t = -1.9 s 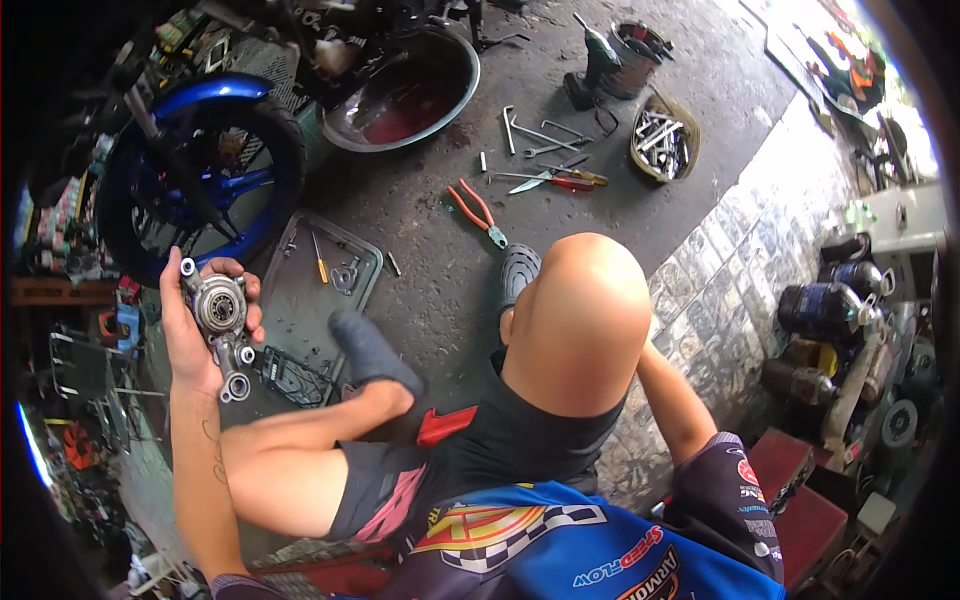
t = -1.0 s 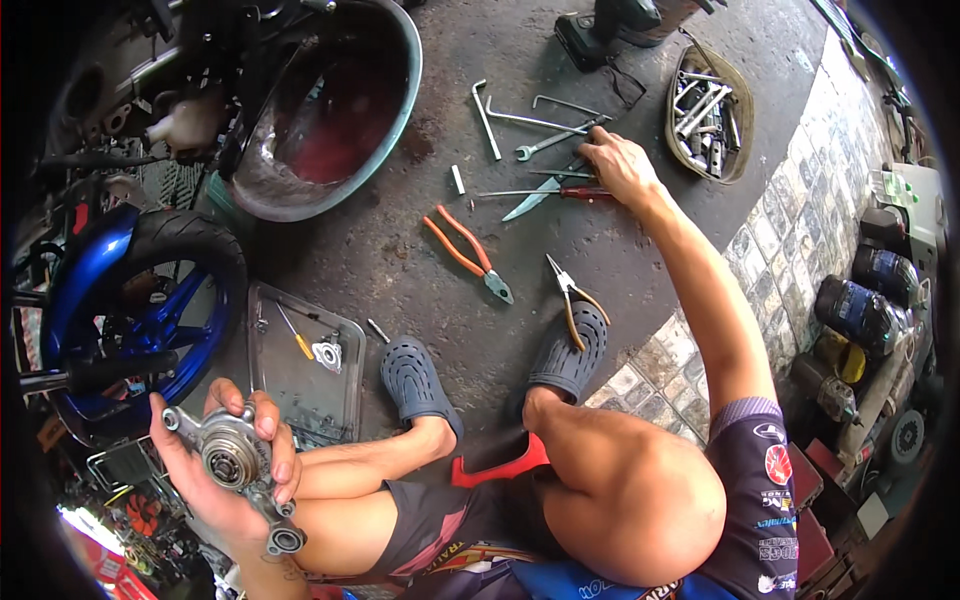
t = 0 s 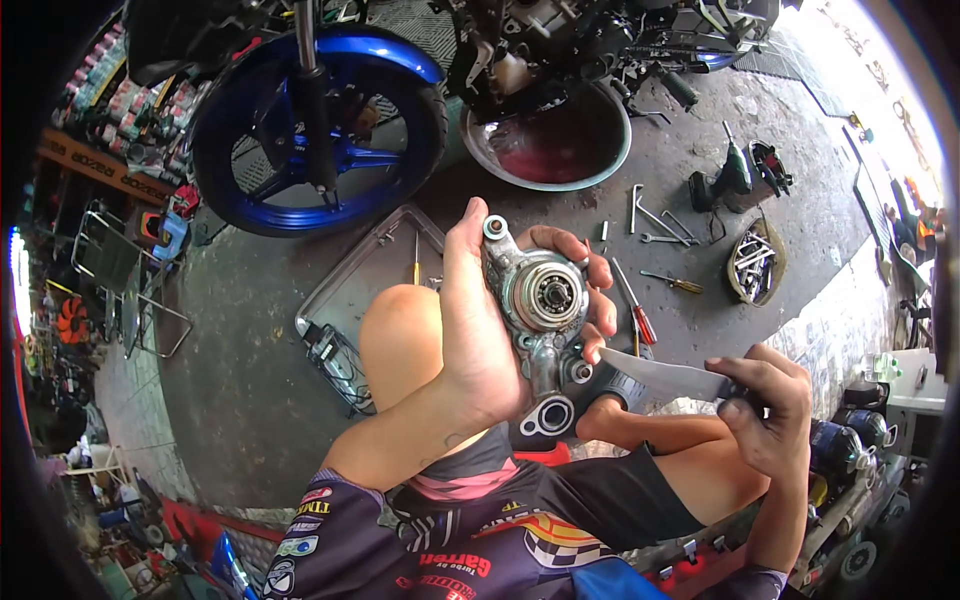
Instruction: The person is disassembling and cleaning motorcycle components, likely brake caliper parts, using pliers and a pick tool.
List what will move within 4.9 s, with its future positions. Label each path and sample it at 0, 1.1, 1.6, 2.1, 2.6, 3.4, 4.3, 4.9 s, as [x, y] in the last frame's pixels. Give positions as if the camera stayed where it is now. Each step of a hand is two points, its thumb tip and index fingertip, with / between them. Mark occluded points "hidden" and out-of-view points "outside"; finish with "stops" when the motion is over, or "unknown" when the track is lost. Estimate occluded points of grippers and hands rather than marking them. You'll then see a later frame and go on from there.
metal water pump housing: [543, 307] [517, 299] [517, 297] [514, 306] [514, 293] [531, 305] [543, 312] [542, 311]
knife with dark handle: [682, 381] [633, 308] [628, 310] [625, 324] [670, 316] [632, 325] [641, 339] [637, 339]
left hand: [461, 201]/[573, 255] [443, 205]/[548, 251] [444, 203]/[549, 247] [448, 205]/[547, 262] [450, 205]/[542, 246] [480, 209]/[570, 267] [496, 207]/[581, 271] [492, 206]/[575, 269]
right hand: [714, 410]/[718, 363] [692, 362]/[681, 319] [690, 361]/[678, 322] [693, 378]/[668, 335] [716, 366]/[711, 328] [697, 390]/[678, 340] [699, 386]/[693, 342] [691, 390]/[681, 345]

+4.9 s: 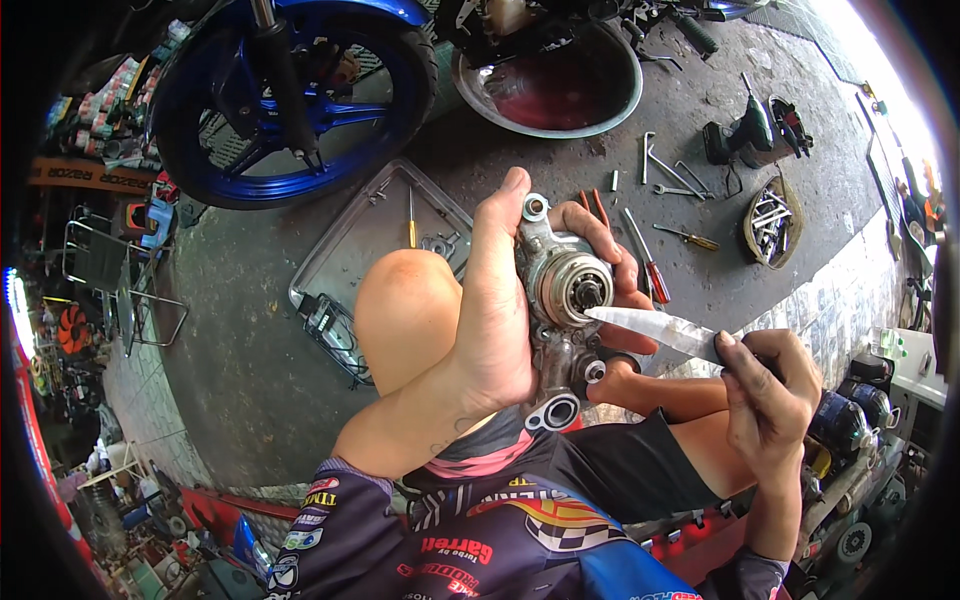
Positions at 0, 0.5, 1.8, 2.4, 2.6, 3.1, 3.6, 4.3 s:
metal water pump housing: [566, 300] [559, 292] [606, 276] [599, 282] [596, 286] [550, 263] [529, 234] [520, 271]
knife with dark handle: [675, 331] [659, 328] [661, 310] [653, 312] [655, 321] [628, 306] [605, 276] [575, 304]
snap ring pliers with yellowish handles: [654, 311] [654, 311] [654, 311] [654, 311] [654, 311] [654, 311] [665, 329] [680, 357]
left hand: [497, 166]/[606, 248] [484, 173]/[591, 242] [604, 296]/[649, 196] [660, 324]/[629, 215] [649, 326]/[622, 220] [605, 304]/[580, 191] [582, 274]/[549, 178] [581, 311]/[548, 209]
right hand: [723, 380]/[719, 335] [701, 373]/[699, 336] [689, 361]/[697, 328] [671, 353]/[678, 313] [653, 351]/[661, 300] [699, 285]/[720, 269] [659, 291]/[667, 295] [753, 414]/[725, 355]

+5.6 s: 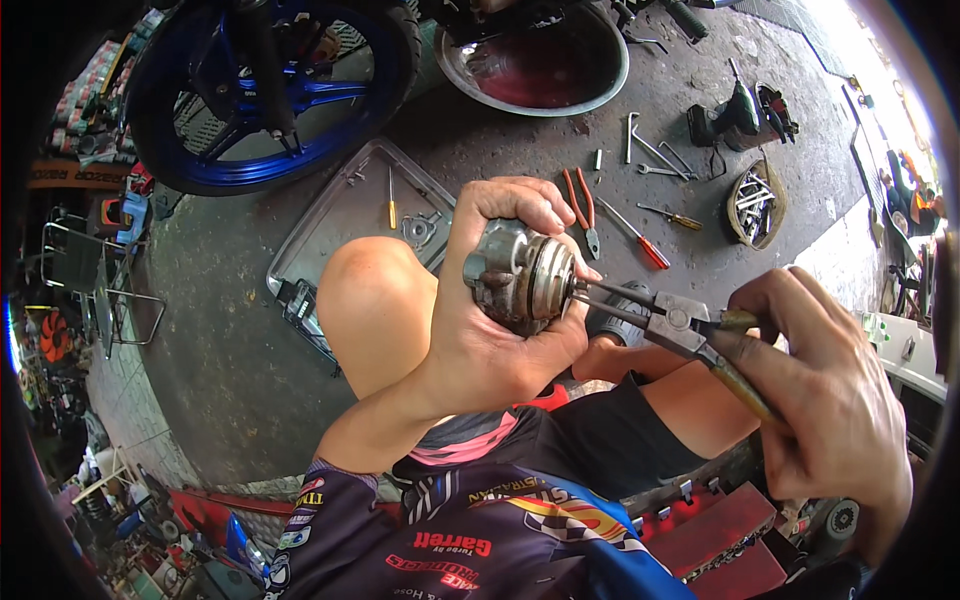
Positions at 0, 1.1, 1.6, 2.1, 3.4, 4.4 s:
metal water pump housing: [521, 277] [495, 252] [504, 267] [497, 255] [538, 246] [565, 265]
knife with dark handle: hidden [544, 278] [549, 302] [543, 287] [618, 288] [637, 314]
snap ring pliers with yellowish handles: [687, 327] [658, 327] [671, 330] [670, 315] [683, 251] [682, 261]
left hand: [571, 306]/[550, 209] [576, 294]/[518, 175] [578, 307]/[531, 200] [569, 299]/[524, 191] [605, 290]/[569, 182] [619, 347]/[627, 210]
right hand: [772, 428]/[735, 347] [746, 446]/[715, 349] [770, 436]/[731, 338] [766, 433]/[728, 353] [652, 326]/[659, 303] [677, 333]/[674, 294]

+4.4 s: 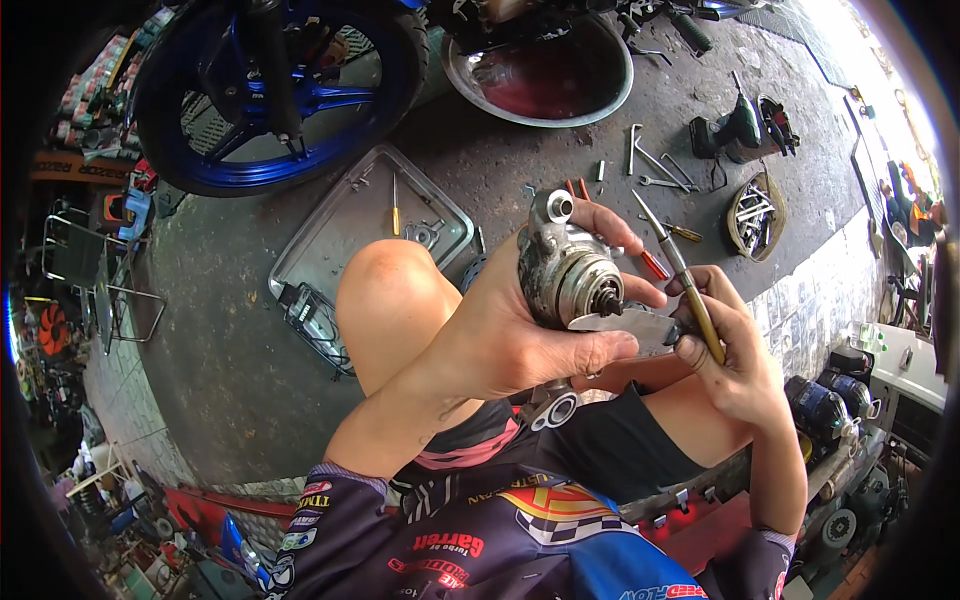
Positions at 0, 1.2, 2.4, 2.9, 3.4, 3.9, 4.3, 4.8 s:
metal water pump housing: [570, 279] [561, 282] [543, 279] [532, 267] [533, 269] [540, 275] [551, 293] [545, 288]
knife with dark handle: [638, 327] [634, 284] [615, 276] [610, 273] [611, 275] [617, 280] [623, 293] [618, 294]
snap ring pliers with yellowish handles: [682, 276] [695, 370] [689, 359] [682, 356] [682, 359] [694, 354] [697, 360] [692, 363]
left hand: [620, 359]/[631, 227] [615, 328]/[606, 223] [599, 314]/[588, 224] [598, 311]/[572, 206] [599, 314]/[574, 206] [602, 319]/[582, 208] [605, 332]/[600, 237] [603, 330]/[593, 233]
right hand: [675, 346]/[674, 306] [729, 449]/[714, 377] [758, 450]/[727, 377] [751, 441]/[735, 372] [749, 439]/[738, 378] [768, 432]/[750, 368] [764, 455]/[753, 375] [752, 457]/[739, 374]

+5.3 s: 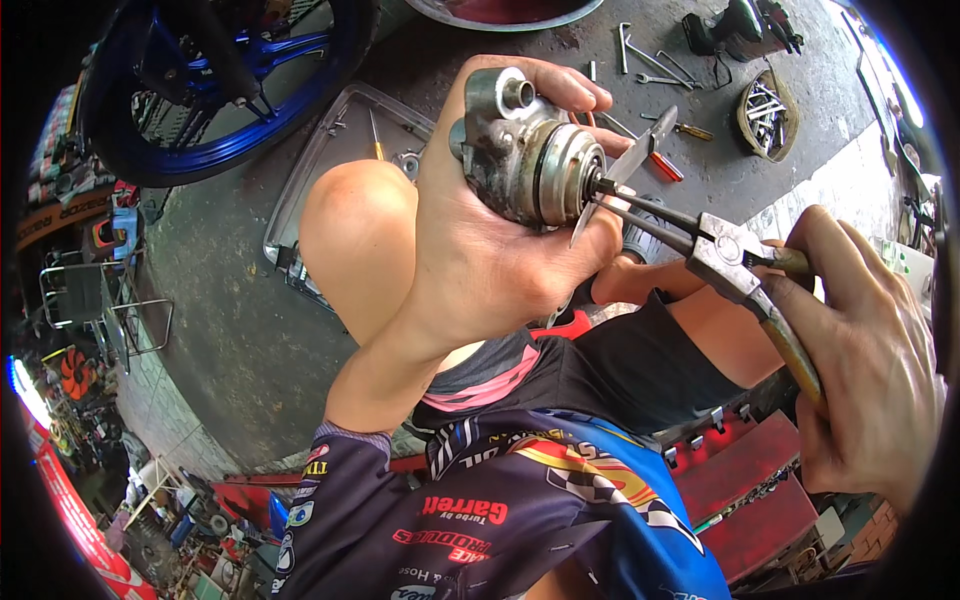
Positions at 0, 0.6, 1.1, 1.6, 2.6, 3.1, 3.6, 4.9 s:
metal water pump housing: [531, 162] [537, 155] [554, 168] [586, 155] [609, 77] [601, 63] [618, 73] [702, 80]
knife with dark handle: [630, 162] [643, 165] [675, 220] [767, 191] [729, 88] [717, 79] [729, 88] [771, 98]
snap ring pliers with yellowish handles: [730, 259] [739, 262] [798, 161] [826, 158] [791, 206] [847, 180] [815, 167] [814, 190]
left hand: [608, 203]/[571, 77] [610, 212]/[604, 91] [632, 245]/[628, 98] [660, 225]/[640, 90] [678, 111]/outside [666, 93]/[624, 7] [674, 94]/[626, 10] [738, 100]/[711, 24]
right hand: [811, 373]/[783, 265] [810, 382]/[772, 276] [792, 273]/[784, 204] [815, 246]/[825, 194] [784, 243]/[780, 220] [844, 223]/[805, 193] [804, 190]/[785, 182] [804, 224]/[795, 192]

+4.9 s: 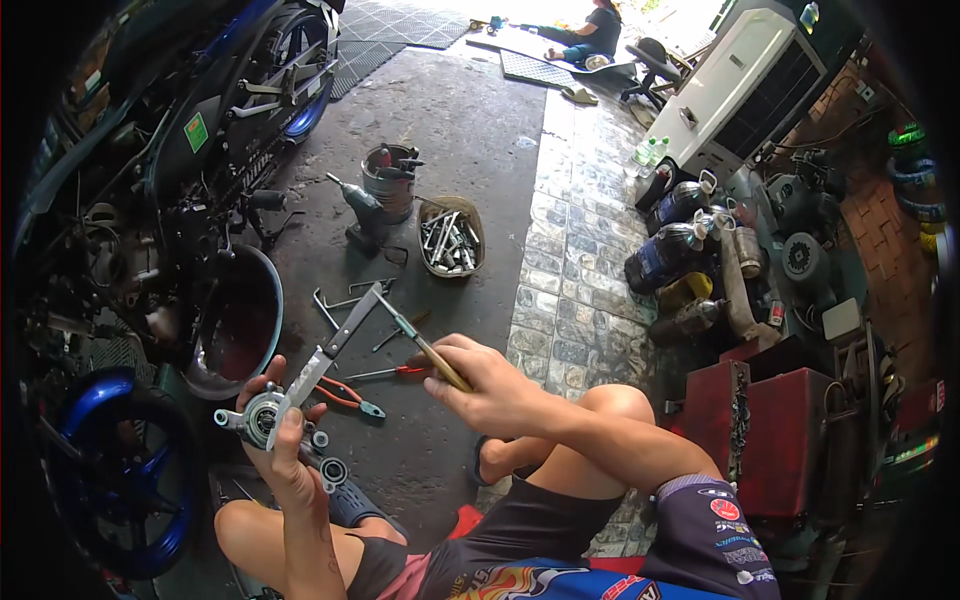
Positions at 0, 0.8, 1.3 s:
metal water pump housing: [273, 423] [289, 382] [403, 157]
knife with dark handle: [321, 358] [340, 354] [463, 163]
snap ring pliers with yellowish handles: [420, 342] [467, 392] [522, 365]
left hand: [291, 412]/[260, 369] [297, 376]/[287, 358] [424, 151]/[406, 157]
right hand: [427, 381]/[415, 359] [492, 421]/[495, 407] [527, 398]/[530, 387]

